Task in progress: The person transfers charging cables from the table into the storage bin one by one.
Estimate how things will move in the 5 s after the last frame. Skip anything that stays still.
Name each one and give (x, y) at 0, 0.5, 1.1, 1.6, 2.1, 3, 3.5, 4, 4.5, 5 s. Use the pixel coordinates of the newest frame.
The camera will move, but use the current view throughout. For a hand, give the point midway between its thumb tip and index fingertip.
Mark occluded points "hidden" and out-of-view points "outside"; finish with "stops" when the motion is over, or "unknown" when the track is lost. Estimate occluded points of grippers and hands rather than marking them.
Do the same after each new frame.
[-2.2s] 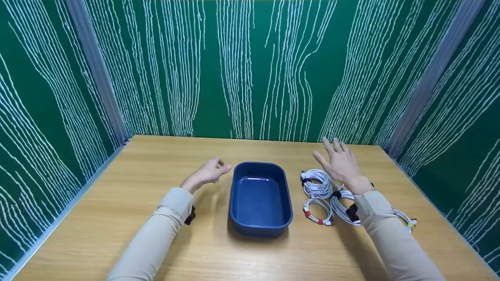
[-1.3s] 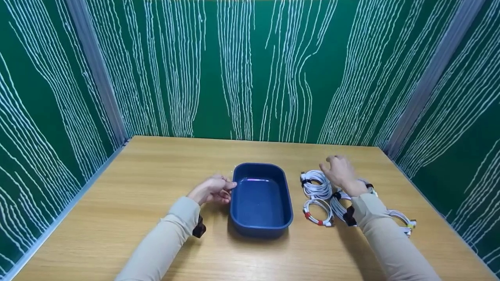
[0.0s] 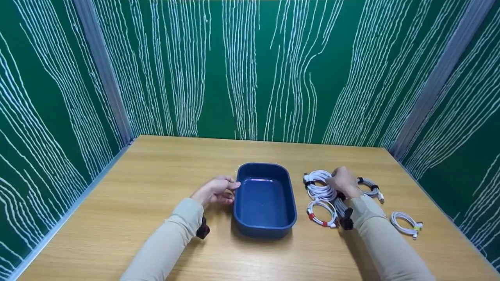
thick white cable coil with one black strap: (320, 184) (320, 181) (314, 174) (304, 170) (291, 169) (274, 174) (268, 177) (262, 192) stops
right hand: (340, 179) (341, 176) (334, 168) (324, 164) (311, 162) (293, 166) (288, 170) (290, 162) (321, 184) (327, 201)

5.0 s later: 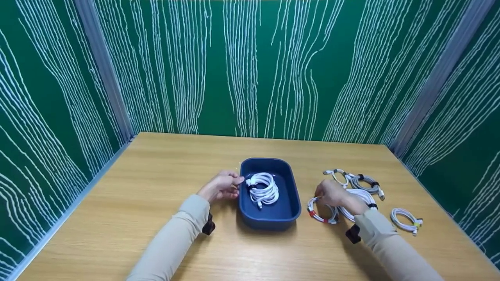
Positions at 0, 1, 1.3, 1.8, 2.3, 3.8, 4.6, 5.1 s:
small white cable coil with red ties: (322, 210) (320, 196) (315, 187) (300, 181) (286, 177) (277, 187) stops
right hand: (328, 198) (329, 187) (325, 179) (310, 172) (296, 167) (345, 174) (374, 197) (374, 201)

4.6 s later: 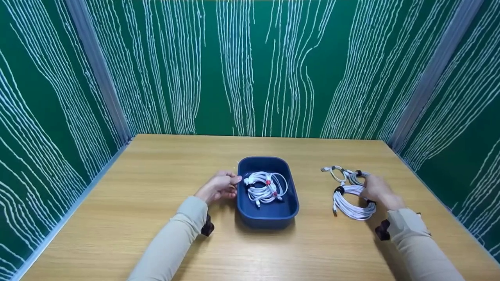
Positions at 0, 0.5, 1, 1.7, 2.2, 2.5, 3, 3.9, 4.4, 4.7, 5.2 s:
large white cable coil with two black straps: (354, 202) (354, 202) (352, 201) (345, 198) (338, 193) (336, 190) (332, 184) (325, 176) (321, 172) (322, 170) (320, 168)
right hand: (372, 193) (372, 196) (371, 191) (363, 188) (356, 183) (354, 179) (351, 173) (344, 165) (340, 161) (340, 158) (338, 156)

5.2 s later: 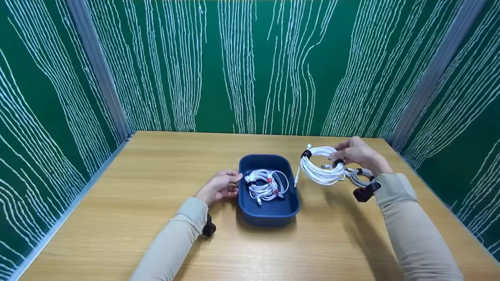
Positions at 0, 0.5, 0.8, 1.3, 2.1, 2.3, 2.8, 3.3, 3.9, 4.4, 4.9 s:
large white cable coil with two black straps: (322, 165) (317, 165) (310, 165) (298, 167) (282, 169) (278, 171) (267, 179) stops
right hand: (340, 154) (335, 153) (328, 153) (316, 154) (300, 157) (296, 158) (292, 150) (322, 144) (371, 149) (400, 168) (413, 198)

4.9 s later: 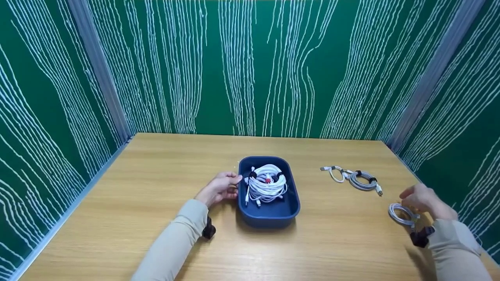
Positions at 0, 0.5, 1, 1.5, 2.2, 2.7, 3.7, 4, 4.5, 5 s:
small white cable coil with yellow tie: (403, 215) (399, 214) (392, 210) (383, 205) (371, 197) (363, 194) (346, 188) (341, 187) (334, 186) (325, 182)

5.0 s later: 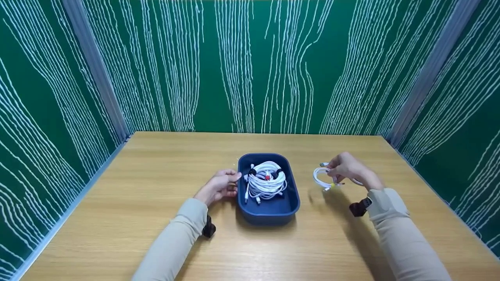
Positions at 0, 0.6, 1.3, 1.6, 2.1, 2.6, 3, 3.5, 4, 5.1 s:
small white cable coil with yellow tie: (325, 178) (316, 175) (298, 178) (289, 182) (281, 191) (277, 205) stops
right hand: (337, 172) (328, 169) (312, 171) (303, 174) (292, 178) (331, 157) (368, 164) (374, 172) (382, 184) (373, 173)

